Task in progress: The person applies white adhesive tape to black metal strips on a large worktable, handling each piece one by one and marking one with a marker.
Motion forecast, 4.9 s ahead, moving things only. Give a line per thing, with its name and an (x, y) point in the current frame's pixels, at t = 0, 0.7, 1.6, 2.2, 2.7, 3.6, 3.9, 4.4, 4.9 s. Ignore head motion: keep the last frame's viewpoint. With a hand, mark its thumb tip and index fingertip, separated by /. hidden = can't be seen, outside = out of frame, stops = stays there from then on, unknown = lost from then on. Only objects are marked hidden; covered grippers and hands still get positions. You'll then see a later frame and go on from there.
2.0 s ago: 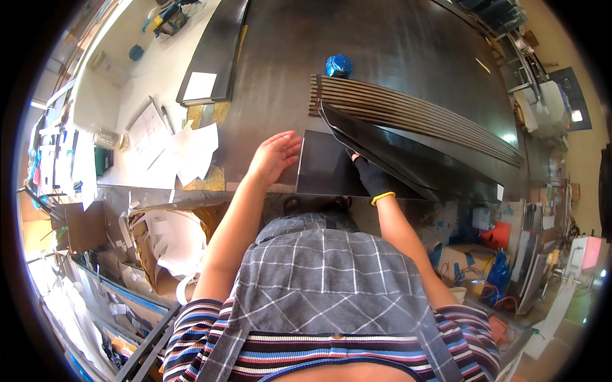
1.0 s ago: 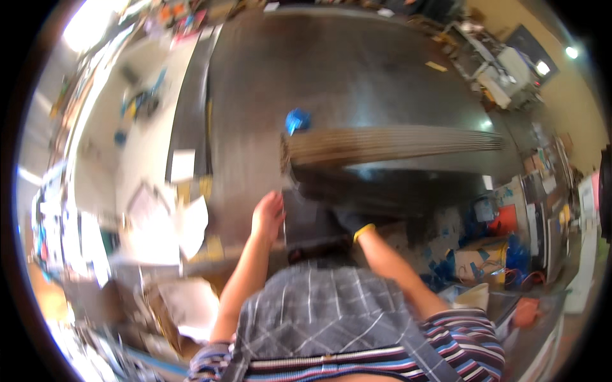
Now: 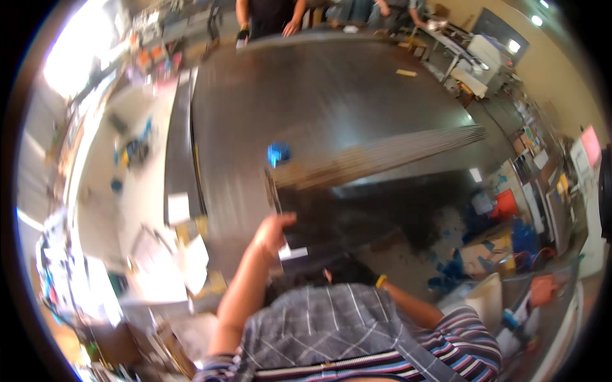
bunch of long black metal strips: (378, 210) (372, 201) (380, 205) (371, 197) (380, 200) (378, 202) (379, 202) (374, 206) (378, 202)
left hand: (292, 214)/(299, 215) (313, 189)/(322, 193) (314, 208)/(314, 204) (228, 295)/(226, 293) (268, 236)/(264, 225) (272, 223)/(286, 228) (284, 224)/(300, 228) (306, 209)/(307, 201) (318, 193)/(324, 191)
right hand: (328, 272)/(330, 267) (314, 211)/(314, 197) (325, 231)/(327, 221) (335, 226)/(334, 217) (331, 228)/(334, 214) (317, 238)/(319, 227) (330, 272)/(329, 267) (324, 246)/(327, 245) (320, 212)/(324, 203)

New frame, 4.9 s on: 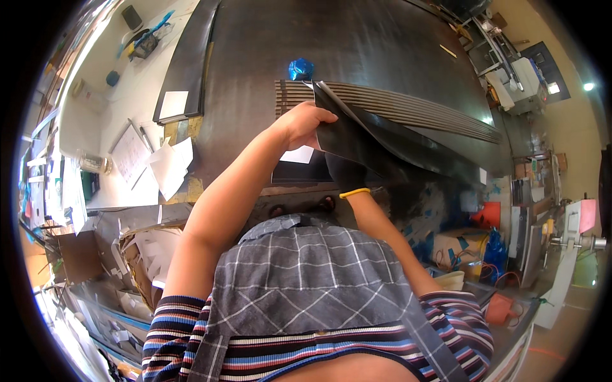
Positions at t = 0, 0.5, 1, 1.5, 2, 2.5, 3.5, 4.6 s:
bunch of long black metal strips: (392, 148) (400, 151) (387, 142) (380, 137) (381, 134) (384, 137) (384, 153) (378, 167)
white tape backing paper: (297, 154) (297, 154) (297, 154) (297, 154) (295, 166) (284, 172) hidden hidden
left hand: (336, 117)/(341, 117) (356, 141)/(350, 130) (346, 210)/(351, 170) (310, 188)/(314, 167) (316, 156)/(321, 150) (291, 197)/(287, 194) (289, 117)/(289, 119) (287, 178)/(277, 171)
right hand: (325, 141)/(331, 133) (315, 151)/(318, 140) (333, 153)/(338, 143) (330, 154)/(336, 149) (334, 158)/(338, 154) (337, 157)/(341, 153) (322, 193)/(325, 185) (348, 200)/(349, 197)

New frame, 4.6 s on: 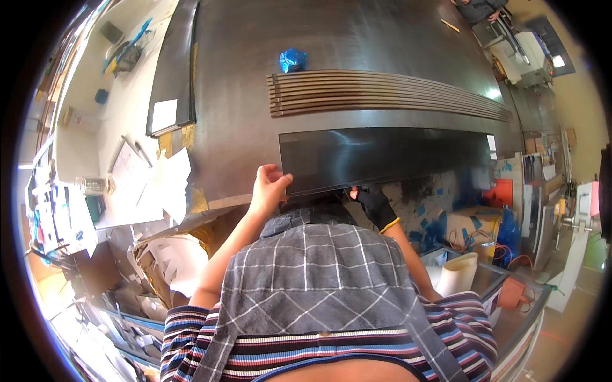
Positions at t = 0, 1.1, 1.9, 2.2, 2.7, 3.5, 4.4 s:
bunch of long black metal strips: (382, 157) (384, 138) (380, 143) (379, 137) (393, 129) (384, 127) (390, 128)
left hand: (288, 175)/(277, 168) (267, 153)/(277, 150) (295, 128)/(315, 133) (321, 118)/(330, 116) (328, 107)/(338, 112) (304, 138)/(315, 129) (312, 138)/(316, 136)
right hand: (353, 192)/(354, 189) (342, 166)/(337, 154) (344, 204)/(344, 200) (337, 178)/(339, 171) (332, 131)/(336, 123) (335, 142)/(339, 134) (341, 135)/(344, 124)

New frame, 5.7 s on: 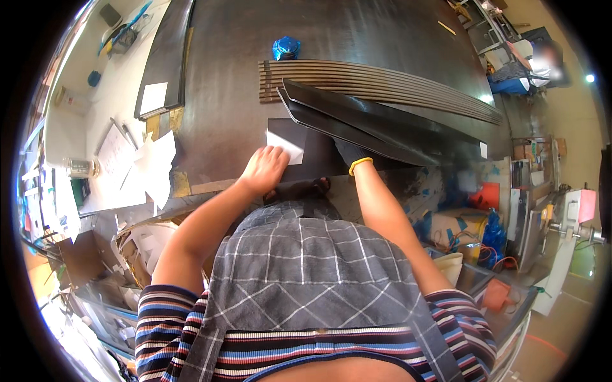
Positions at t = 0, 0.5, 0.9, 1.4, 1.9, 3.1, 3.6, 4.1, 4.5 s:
white tape backing paper: (286, 149) (184, 178) hidden hidden hidden hidden hidden hidden hidden
left hand: (279, 168)/(281, 161) (164, 190)/(167, 190) (244, 154)/(244, 146) (270, 147)/(284, 146) (269, 141)/(266, 136) (312, 101)/(321, 109) (313, 103)/(323, 108) (287, 138)/(296, 127) (291, 136)/(300, 129)

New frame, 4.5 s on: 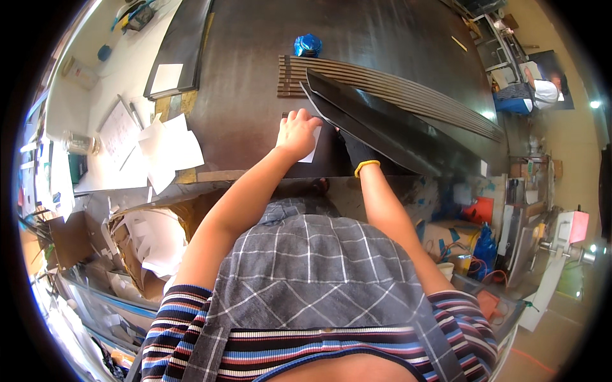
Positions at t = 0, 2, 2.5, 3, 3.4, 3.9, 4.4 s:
white tape backing paper: (307, 147) (310, 146) (210, 163) hidden hidden hidden hidden
left hand: (307, 133)/(316, 126) (317, 124)/(320, 120) (180, 168)/(179, 168) (282, 143)/(270, 131) (281, 134)/(281, 129) (329, 96)/(338, 103) (334, 96)/(340, 102)

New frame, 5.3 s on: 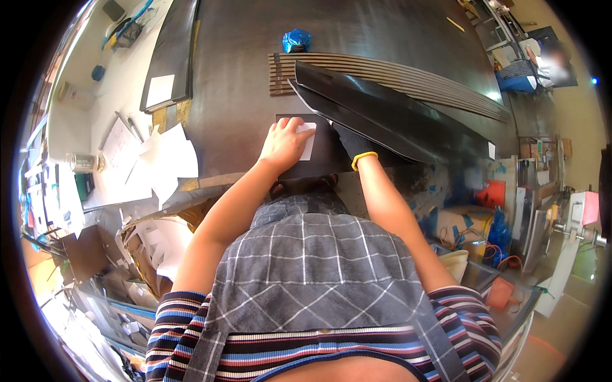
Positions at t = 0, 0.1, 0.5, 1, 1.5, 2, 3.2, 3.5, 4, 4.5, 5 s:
left hand: (302, 139)/(312, 132) (302, 137)/(310, 130) (304, 131)/(312, 124) (311, 138)/(316, 124) (307, 154)/(304, 139) (310, 153)/(309, 135) (306, 129)/(313, 126) (302, 141)/(311, 133) stops
right hand: (333, 119)/(338, 107) (332, 121)/(338, 109) (330, 121)/(335, 110) (332, 122)/(336, 112) (320, 128)/(329, 118) (328, 125)/(334, 117) (325, 121)/(333, 107) (323, 126)/(330, 110) (326, 122)/(332, 112) (325, 121)/(331, 112) (325, 126)/(333, 115)

